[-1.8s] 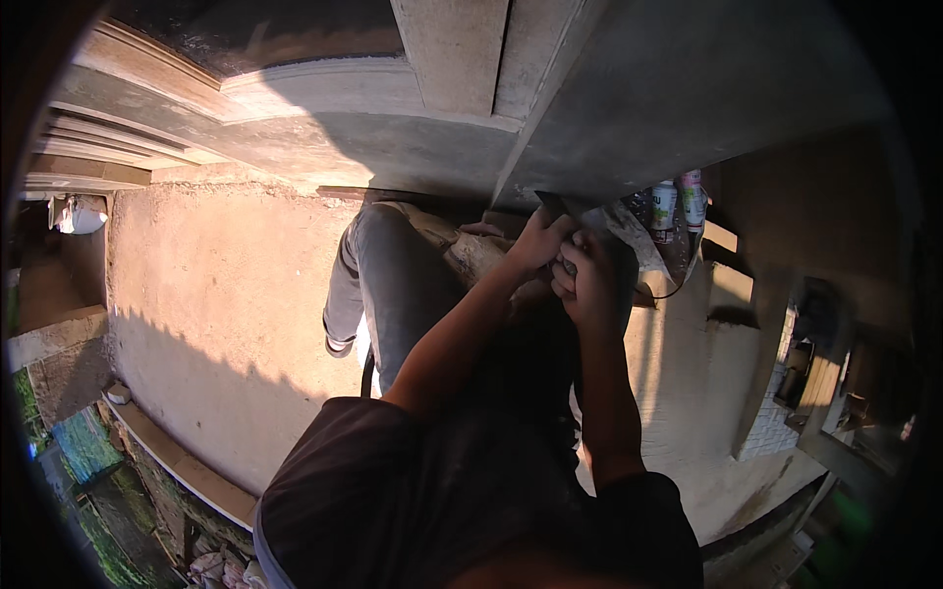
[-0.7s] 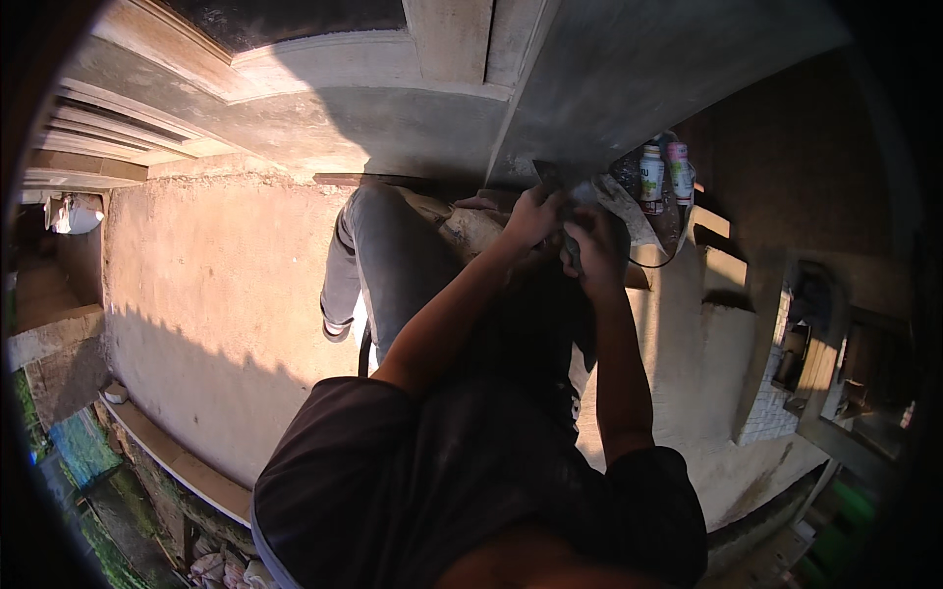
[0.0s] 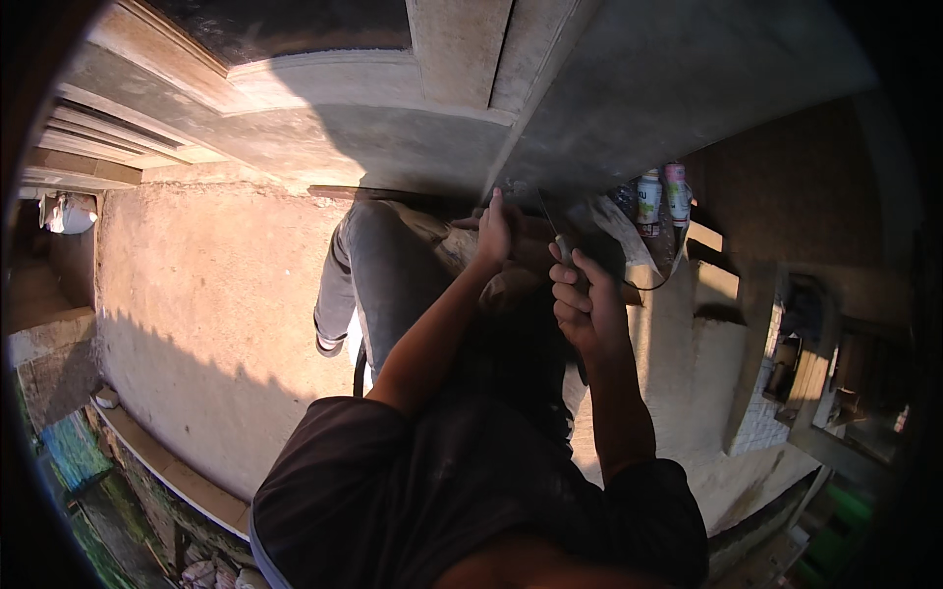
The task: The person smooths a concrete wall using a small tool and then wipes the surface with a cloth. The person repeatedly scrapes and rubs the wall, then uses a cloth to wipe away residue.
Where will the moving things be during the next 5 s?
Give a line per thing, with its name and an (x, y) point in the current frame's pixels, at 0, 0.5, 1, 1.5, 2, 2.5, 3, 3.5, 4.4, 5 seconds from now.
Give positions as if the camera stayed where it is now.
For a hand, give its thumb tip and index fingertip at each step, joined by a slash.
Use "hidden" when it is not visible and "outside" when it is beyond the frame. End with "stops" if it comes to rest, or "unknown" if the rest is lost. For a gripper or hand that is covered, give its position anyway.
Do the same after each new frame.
metal putty knife scraper: (558, 240) (540, 267) (548, 254) (539, 258) (542, 265) (526, 253) (574, 237) (526, 237) (526, 238) (534, 255)
left hand: (496, 189)/(518, 215) (484, 199)/(493, 221) (496, 174)/(486, 186) (515, 152)/(499, 145) (514, 147)/(499, 140) (514, 153)/(498, 146) (494, 190)/(483, 194) (530, 219)/(535, 225) (522, 221)/(527, 226) (526, 227)/(529, 230)
right hand: (571, 238)/(550, 238) (542, 279)/(530, 278) (553, 252)/(536, 256) (544, 253)/(535, 262) (546, 258)/(539, 269) (528, 254)/(522, 266) (570, 258)/(578, 234) (531, 253)/(537, 236) (524, 256)/(526, 252) (535, 257)/(524, 256)

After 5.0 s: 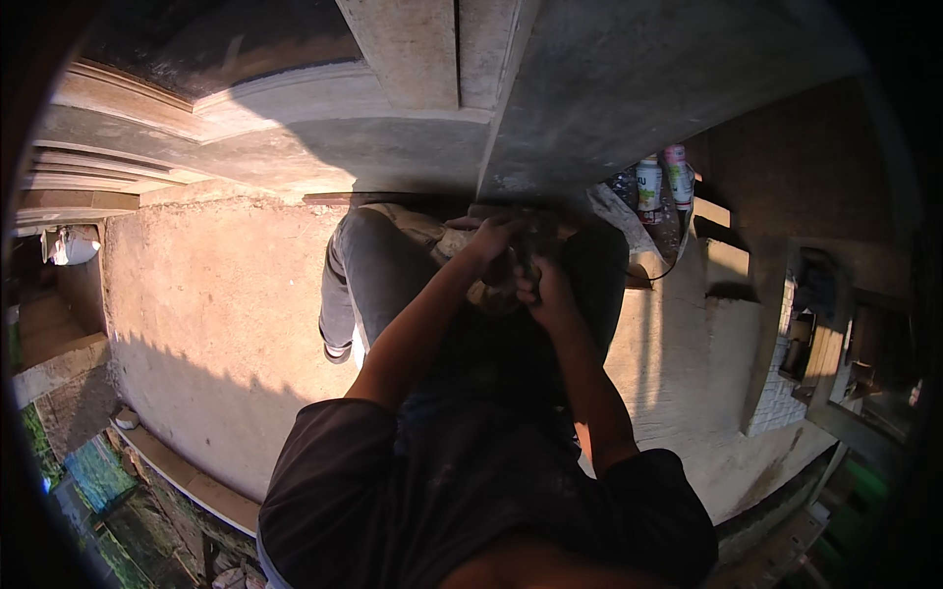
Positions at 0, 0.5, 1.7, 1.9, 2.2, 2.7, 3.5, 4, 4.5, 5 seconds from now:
metal putty knife scraper: (532, 250) (560, 237) (549, 225) (540, 226) (539, 220) (557, 232) (545, 218) (546, 229) (562, 222) (559, 195)
left hand: (522, 221)/(527, 223) (510, 203)/(528, 214) (475, 188)/(488, 192) (480, 191)/(491, 195) (480, 191)/(489, 196) (508, 193)/(518, 202) (546, 197)/(552, 211) (529, 221)/(532, 208) (558, 246)/(564, 218) (575, 193)/(569, 172)
right hand: (533, 252)/(522, 252) (570, 226)/(566, 226) (544, 216)/(540, 215) (543, 221)/(538, 217) (546, 217)/(538, 212) (560, 223)/(552, 217) (553, 209)/(545, 209) (557, 201)/(547, 210) (571, 235)/(575, 206) (621, 241)/(603, 231)

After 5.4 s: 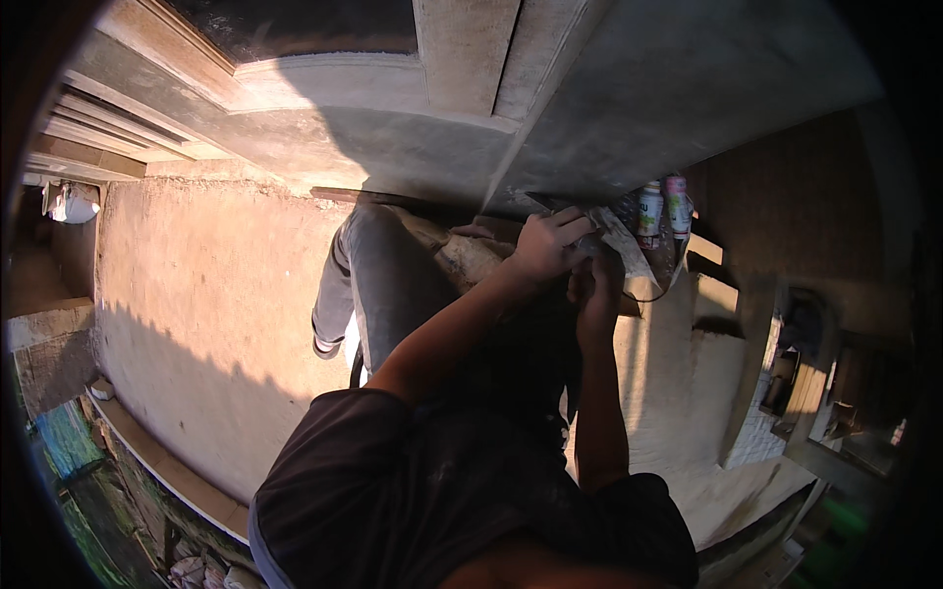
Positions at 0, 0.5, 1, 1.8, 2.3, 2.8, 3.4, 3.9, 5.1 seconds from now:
metal putty knife scraper: (560, 224) (556, 227) (557, 229) (560, 225) (565, 234) (548, 221) (554, 234) (556, 233) (534, 226)
left hand: (587, 245)/(592, 229) (584, 246)/(580, 233) (583, 260)/(582, 247) (581, 260)/(582, 245) (586, 271)/(585, 262) (575, 253)/(575, 239) (575, 269)/(578, 255) (568, 257)/(567, 248) (556, 250)/(559, 238)
right hand: (601, 259)/(591, 248) (598, 270)/(585, 263) (600, 274)/(600, 259) (673, 339)/(729, 315) (584, 278)/(624, 244) (562, 253)/(579, 213) (574, 271)/(601, 229) (581, 267)/(641, 225) (557, 242)/(590, 210)

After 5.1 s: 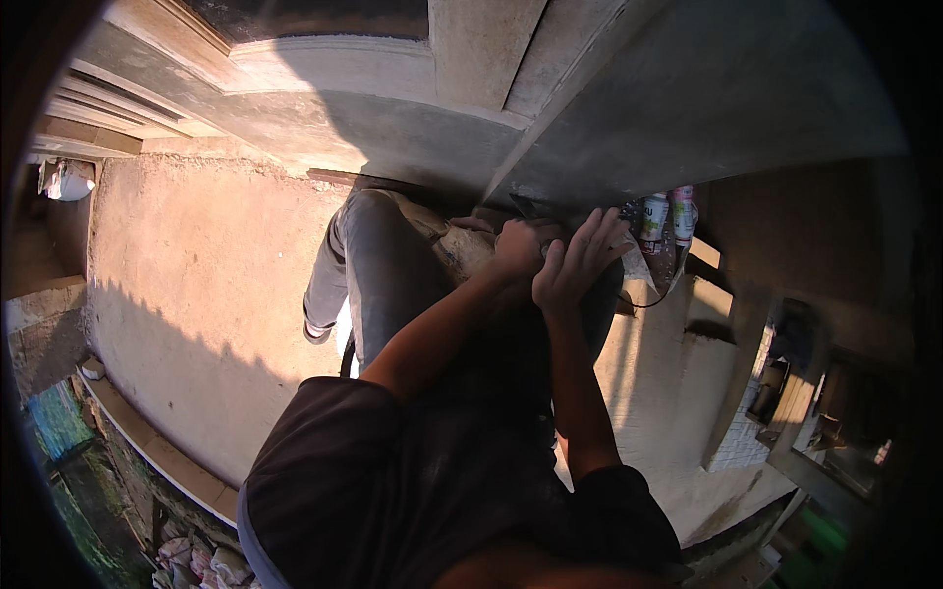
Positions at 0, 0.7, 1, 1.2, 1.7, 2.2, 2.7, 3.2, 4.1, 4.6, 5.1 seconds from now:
metal putty knife scraper: (536, 222) (555, 233) (525, 222) (534, 220) (545, 223) (549, 231) (544, 228) (542, 223) (544, 225) (533, 226) (541, 269)
left hand: (557, 248)/(561, 236) (575, 272)/(580, 259) (545, 258)/(544, 246) (562, 257)/(562, 240) (569, 254)/(571, 241) (574, 257)/(570, 252) (568, 258)/(566, 250) (566, 256)/(564, 243) (571, 256)/(567, 247) (558, 238)/(556, 226) (540, 290)/(551, 255)
right hand: (560, 242)/(596, 211) (582, 285)/(641, 249) (564, 224)/(604, 194) (550, 247)/(593, 210) (544, 261)/(602, 217) (592, 342)/(685, 318) (599, 374)/(702, 363) (561, 268)/(630, 224) (552, 286)/(630, 240) (559, 261)/(599, 218) (517, 276)/(525, 249)

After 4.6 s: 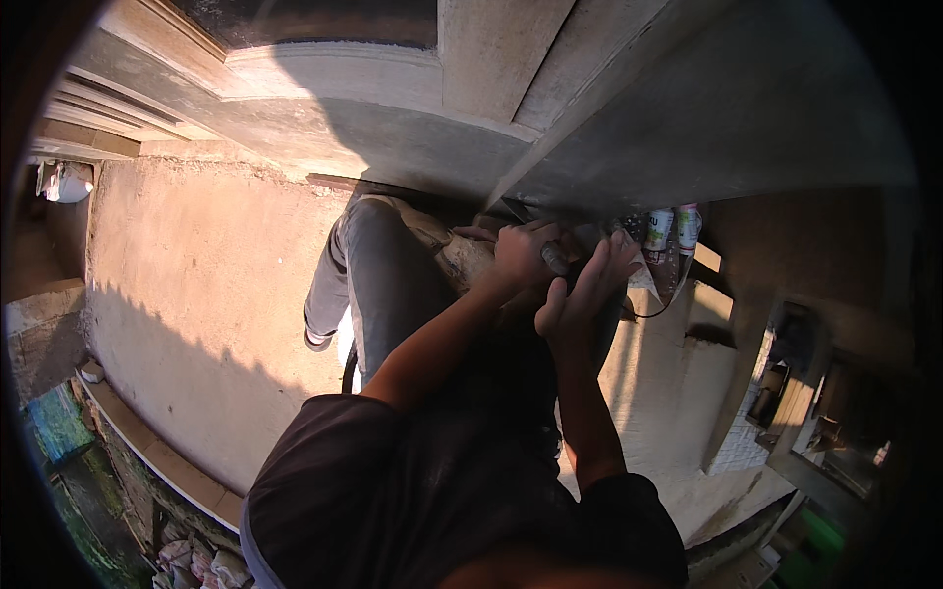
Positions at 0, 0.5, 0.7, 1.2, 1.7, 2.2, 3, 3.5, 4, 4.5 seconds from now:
metal putty knife scraper: (536, 236) (545, 280) (526, 276) (478, 259) (496, 247) (510, 244) (531, 254) (535, 247) (539, 251) (541, 243)
left hand: (562, 249)/(559, 236) (544, 302)/(555, 267) (523, 291)/(537, 258) (469, 309)/(486, 304) (503, 269)/(485, 249) (524, 291)/(521, 258) (546, 292)/(540, 279) (543, 286)/(550, 270) (545, 289)/(543, 267) (547, 264)/(545, 255)
right hand: (564, 275)/(605, 231) (520, 286)/(529, 259) (494, 269)/(496, 246) (480, 250)/(465, 243) (499, 235)/(473, 231) (512, 228)/(472, 229) (599, 260)/(596, 242) (545, 289)/(573, 260) (545, 295)/(563, 274) (542, 261)/(541, 253)

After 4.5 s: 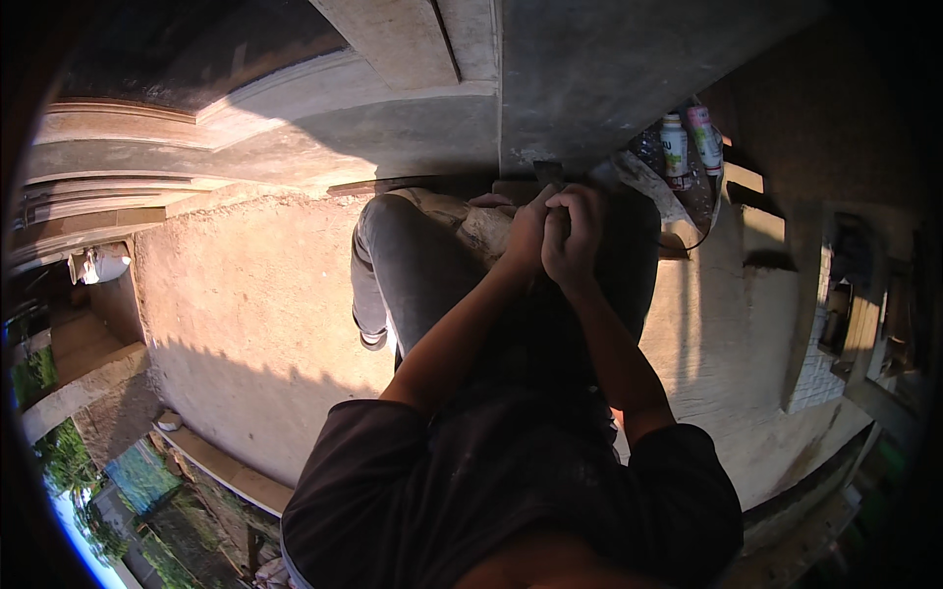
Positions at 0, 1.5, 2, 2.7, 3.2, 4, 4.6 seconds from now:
metal putty knife scraper: (553, 194) (550, 192) (550, 189) (566, 188) (542, 186) (572, 216) (570, 190)
left hand: (566, 214)/(562, 205) (571, 223)/(574, 210) (576, 213)/(573, 209) (587, 203)/(583, 190) (564, 192)/(554, 178) (586, 227)/(586, 202) (586, 210)/(587, 188)
right hand: (555, 212)/(552, 203) (544, 230)/(544, 226) (535, 228)/(557, 212) (558, 202)/(598, 147) (545, 172)/(565, 127) (575, 243)/(581, 202) (572, 221)/(579, 205)

